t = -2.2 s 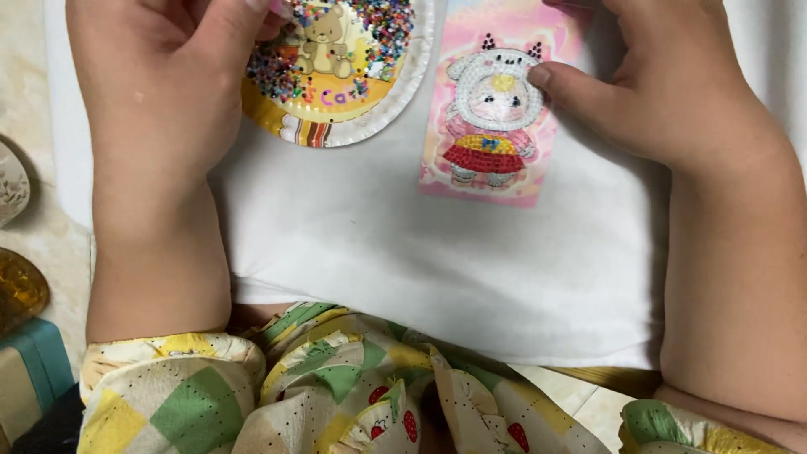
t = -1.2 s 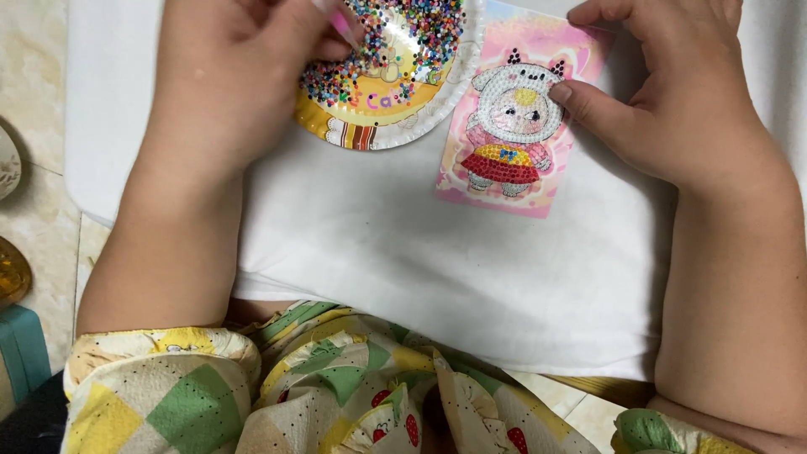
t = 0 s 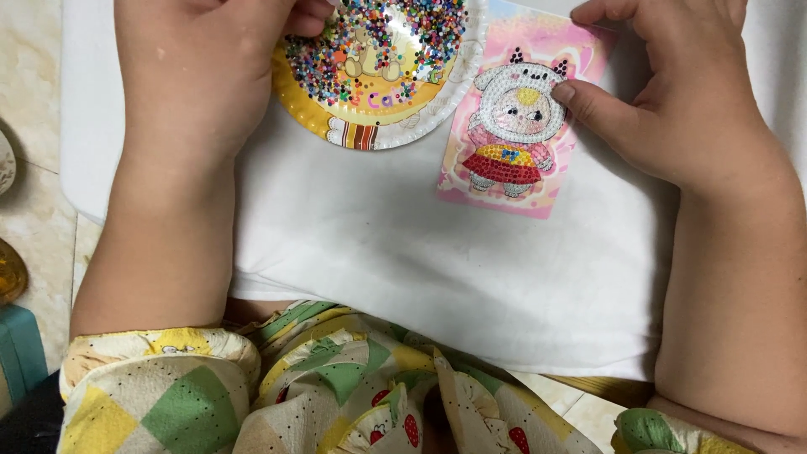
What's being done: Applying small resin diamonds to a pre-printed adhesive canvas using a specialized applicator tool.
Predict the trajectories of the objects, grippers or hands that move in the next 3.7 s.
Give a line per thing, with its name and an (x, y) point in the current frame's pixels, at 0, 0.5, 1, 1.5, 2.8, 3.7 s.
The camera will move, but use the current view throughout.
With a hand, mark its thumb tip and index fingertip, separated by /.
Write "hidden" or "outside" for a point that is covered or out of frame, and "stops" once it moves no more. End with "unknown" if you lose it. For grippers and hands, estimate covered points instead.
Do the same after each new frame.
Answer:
pink applicator pen: hidden (309, 25) (316, 27) (302, 3) (288, 3) (298, 5)
left hand: outside outside/(307, 35) (320, 4)/(324, 48) outside/(259, 17) (329, 39)/(310, 36) (329, 11)/(323, 25)

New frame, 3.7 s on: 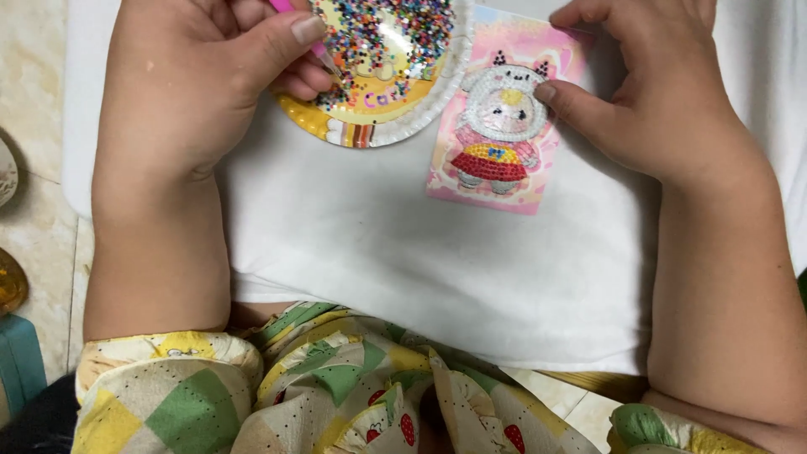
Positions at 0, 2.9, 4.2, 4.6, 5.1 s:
left hand: (320, 20)/(314, 33) outside/(278, 18) outside/(237, 45) (329, 21)/(322, 51) (323, 34)/(329, 34)

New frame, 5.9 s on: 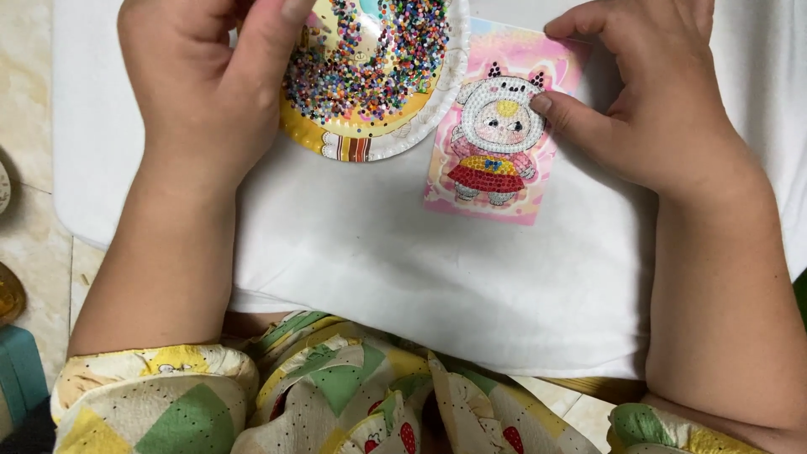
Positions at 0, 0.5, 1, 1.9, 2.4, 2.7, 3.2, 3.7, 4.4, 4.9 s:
pink applicator pen: (260, 10) (260, 9) (260, 8) (235, 6) (230, 1) outside outside outside (246, 13) outside
left hand: outside/(274, 41) outside/(281, 36) outside/(252, 12) outside/(189, 8) outside outside outside/(341, 18) (336, 22)/(361, 66) (277, 7)/(295, 63) outside
right hand: (540, 101)/(557, 39) (539, 100)/(558, 39) (536, 98)/(555, 38) (538, 98)/(558, 37) (537, 96)/(557, 36) (541, 103)/(556, 32) (571, 74)/(568, 40) outside (382, 42)/(337, 31) (585, 10)/(581, 17)

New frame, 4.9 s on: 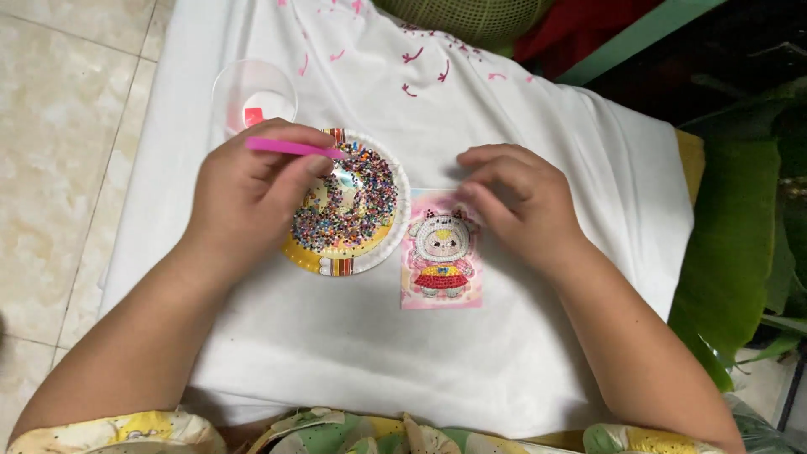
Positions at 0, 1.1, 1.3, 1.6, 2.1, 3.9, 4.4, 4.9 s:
pink applicator pen: (295, 149) (325, 171) (332, 172) (337, 173) (329, 179) (390, 299) (340, 164) (326, 193)
left hand: (318, 157)/(332, 150) (350, 174)/(348, 172) (353, 173)/(350, 173) (357, 176)/(355, 175) (358, 192)/(365, 184) (414, 297)/(417, 285) (346, 178)/(357, 170) (327, 211)/(299, 226)
right hand: (466, 184)/(466, 186) (455, 202)/(451, 180) (455, 202)/(451, 180) (453, 202)/(450, 180) (452, 197)/(449, 177) (450, 190)/(474, 209) (452, 198)/(444, 180) (449, 194)/(443, 178)

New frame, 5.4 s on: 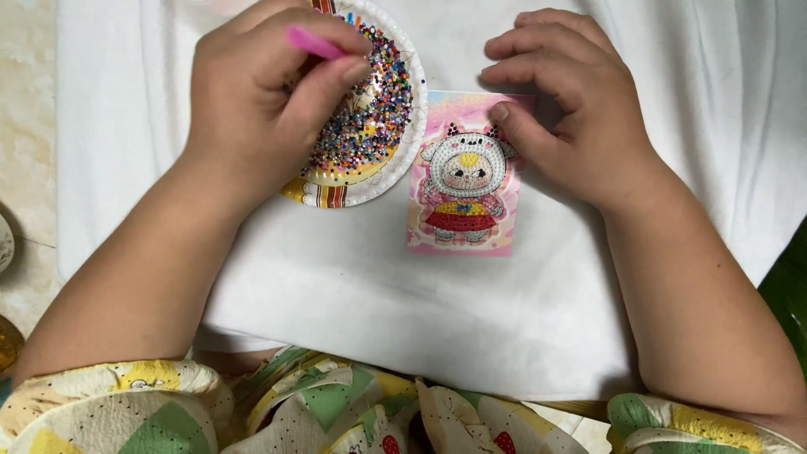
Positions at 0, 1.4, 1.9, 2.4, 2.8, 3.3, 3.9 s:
pink applicator pen: (318, 45) (424, 245) (431, 240) (365, 212) (248, 56) (291, 66) (299, 65)
left hand: (358, 53)/(354, 52) (446, 256)/(460, 245) (452, 245)/(458, 233) (404, 215)/(413, 208) (274, 52)/(290, 66) (326, 73)/(326, 88) (334, 76)/(325, 85)
right hand: (494, 103)/(487, 76) (498, 99)/(501, 88) unknown

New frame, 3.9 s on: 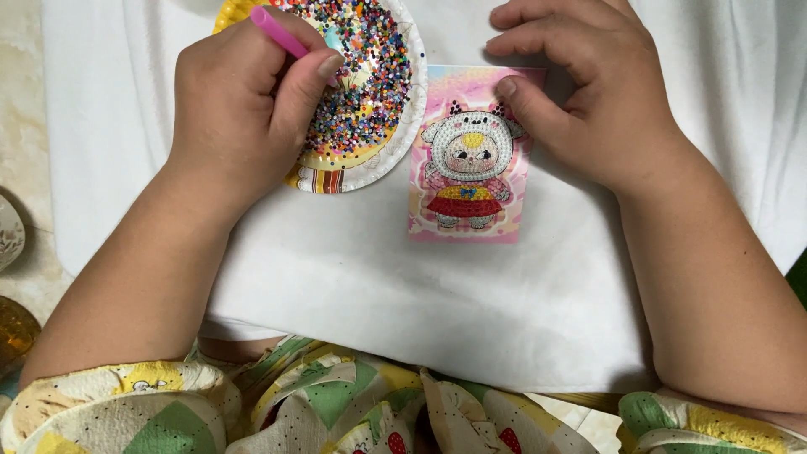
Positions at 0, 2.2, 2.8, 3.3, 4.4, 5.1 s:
pink applicator pen: (290, 42) (303, 161) (340, 180) (261, 38) (450, 136) (398, 36)
paper plate of colorful resin diamonds: (319, 86) (319, 86) (319, 86) (305, 69) (300, 56) (305, 63)
left hand: (327, 52)/(318, 64) (343, 170)/(349, 157) (359, 206)/(370, 188) (290, 44)/(299, 40) (455, 139)/(415, 123) (357, 44)/(365, 38)
right hand: (501, 82)/(494, 50) (534, 208)/(554, 53) (488, 239)/(498, 65) (498, 236)/(514, 74) (498, 243)/(505, 77) (500, 244)/(504, 74)

